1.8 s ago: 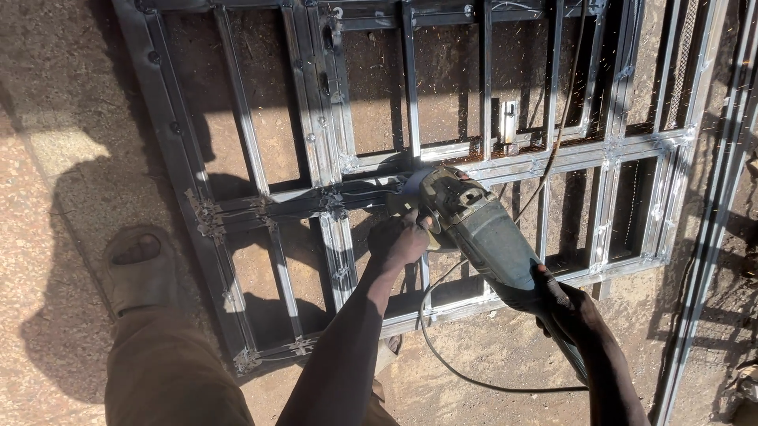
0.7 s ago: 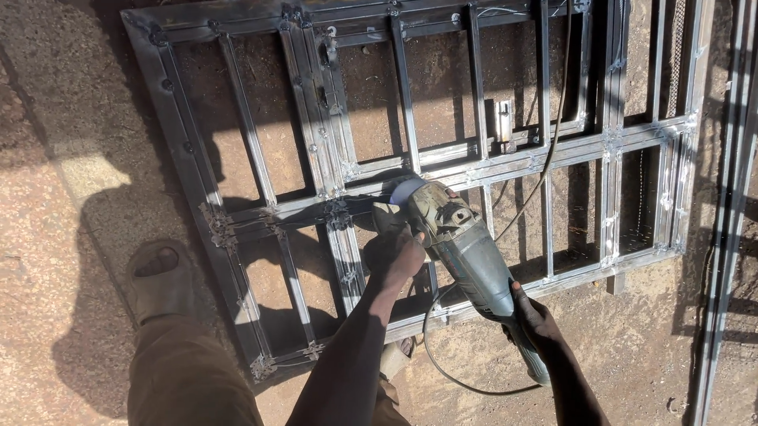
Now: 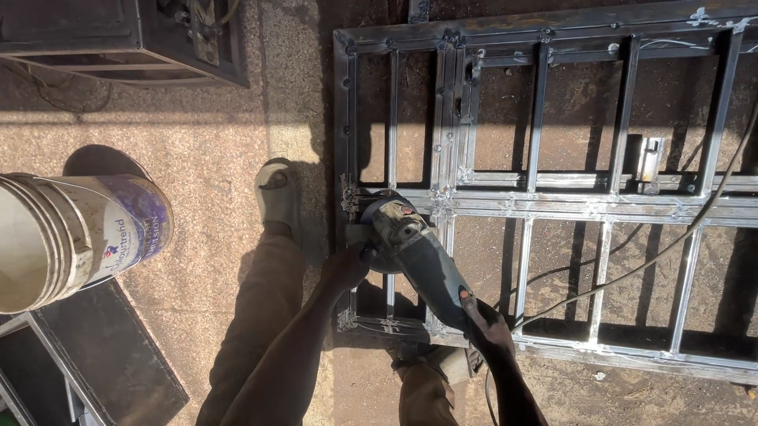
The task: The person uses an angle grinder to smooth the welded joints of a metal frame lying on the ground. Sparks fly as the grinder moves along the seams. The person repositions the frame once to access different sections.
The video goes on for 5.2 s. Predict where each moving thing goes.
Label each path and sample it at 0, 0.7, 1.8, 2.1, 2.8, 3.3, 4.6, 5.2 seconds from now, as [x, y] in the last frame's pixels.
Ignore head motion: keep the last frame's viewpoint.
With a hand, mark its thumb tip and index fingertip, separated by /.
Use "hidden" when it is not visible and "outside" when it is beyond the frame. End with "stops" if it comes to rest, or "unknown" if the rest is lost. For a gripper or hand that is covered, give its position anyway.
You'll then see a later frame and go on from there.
large grey-green angle grinder: [428, 263] [362, 230] [362, 242] [359, 241] [403, 254] [393, 234] [456, 243] [456, 255]
left hand: [372, 249]/[369, 249] [313, 229]/[314, 236] [331, 254]/[331, 266] [320, 247]/[322, 244] [356, 235]/[361, 246] [343, 213]/[345, 225] [408, 228]/[408, 226] [404, 241]/[406, 243]
right hand: [465, 296]/[464, 319] [384, 262]/[393, 258] [372, 247]/[380, 265] [369, 253]/[380, 272] [432, 284]/[425, 314] [419, 280]/[413, 259] [485, 267]/[488, 311] [485, 284]/[481, 328]

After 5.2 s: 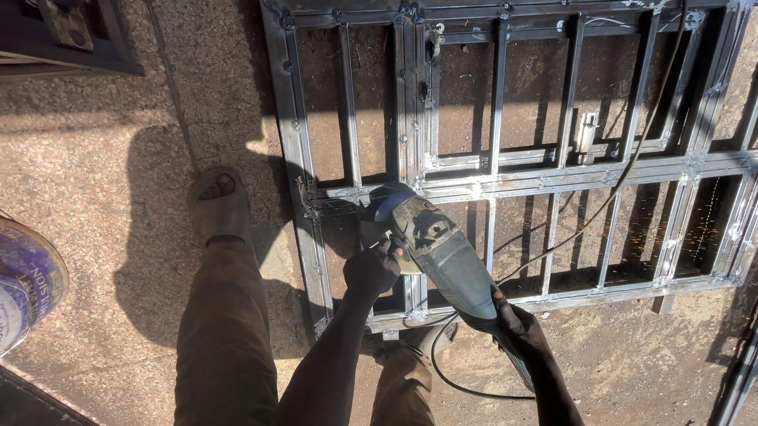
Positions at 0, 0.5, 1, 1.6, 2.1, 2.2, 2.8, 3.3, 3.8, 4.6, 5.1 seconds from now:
large grey-green angle grinder: [454, 263] [468, 261] [469, 256] [453, 256] [467, 253] [474, 260] [509, 233] [516, 202] [485, 254] [488, 245] [455, 262]
left hand: [394, 253]/[392, 252] [403, 248]/[405, 250] [405, 252]/[406, 236] [394, 249]/[391, 235] [408, 251]/[406, 232] [412, 254]/[410, 241] [437, 239]/[440, 244] [444, 225]/[451, 229] [428, 249]/[417, 247] [429, 247]/[421, 243] [403, 249]/[393, 244]
right hand: [494, 292]/[495, 335] [512, 295]/[512, 332] [510, 288]/[508, 328] [494, 287]/[486, 319] [504, 289]/[497, 320] [514, 289]/[515, 322] [574, 261]/[579, 251] [568, 198]/[589, 204] [531, 275]/[531, 298] [538, 270]/[541, 281] [497, 286]/[497, 311]

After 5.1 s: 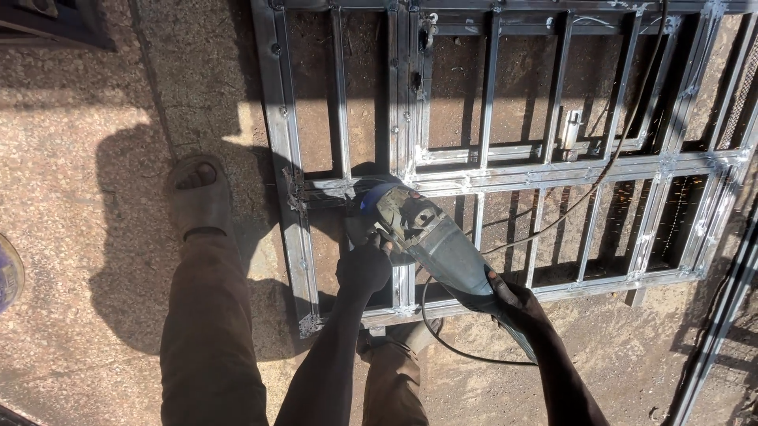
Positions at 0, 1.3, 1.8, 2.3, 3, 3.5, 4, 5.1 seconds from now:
large grey-green angle grinder: [447, 251] [451, 237] [440, 244] [449, 245] [455, 263] [453, 263] [466, 265] [439, 195]
left hand: [395, 238]/[384, 233] [387, 238]/[376, 230] [381, 232]/[370, 233] [396, 242]/[385, 242] [397, 248]/[387, 241] [395, 248]/[387, 240] [405, 246]/[395, 243] [380, 178]/[370, 184]
right hand: [489, 275]/[487, 300] [491, 273]/[493, 289] [472, 283]/[475, 303] [497, 272]/[494, 289] [488, 295]/[486, 300] [493, 291]/[478, 308] [511, 308]/[491, 312] [478, 221]/[467, 251]

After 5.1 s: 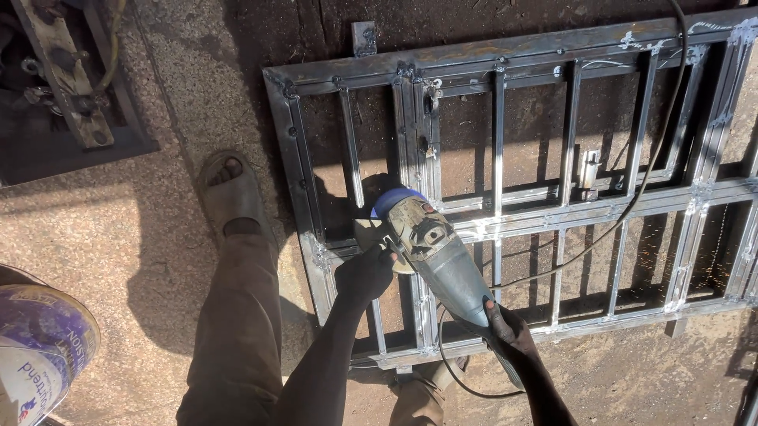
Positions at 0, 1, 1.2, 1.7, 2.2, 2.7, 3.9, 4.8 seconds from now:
large grey-green angle grinder: [449, 270] [459, 260] [463, 259] [459, 262] [459, 308] [431, 327] [328, 260] [358, 189]
left hand: [392, 254]/[384, 255] [401, 243]/[391, 239] [405, 242]/[393, 237] [401, 240]/[390, 234] [402, 284]/[392, 283] [370, 312]/[363, 307] [266, 248]/[285, 261] [327, 241]/[342, 254]
right hand: [487, 302]/[478, 327] [495, 293]/[486, 314] [501, 289]/[487, 304] [494, 294]/[481, 316] [492, 342]/[479, 354] [472, 365]/[467, 390] [351, 276]/[386, 278] [341, 187]/[391, 165]

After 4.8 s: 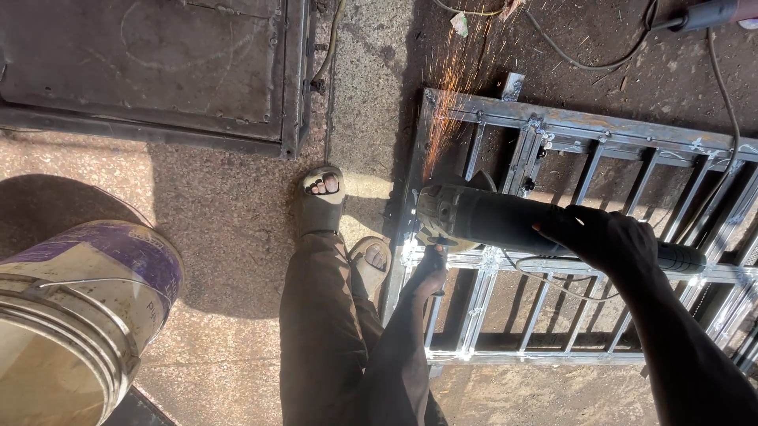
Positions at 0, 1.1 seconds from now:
large grey-green angle grinder: [503, 220] [485, 213]
left hand: [445, 252]/[436, 262] [420, 204]/[413, 208]
right hand: [542, 229]/[564, 216] [523, 233]/[521, 249]

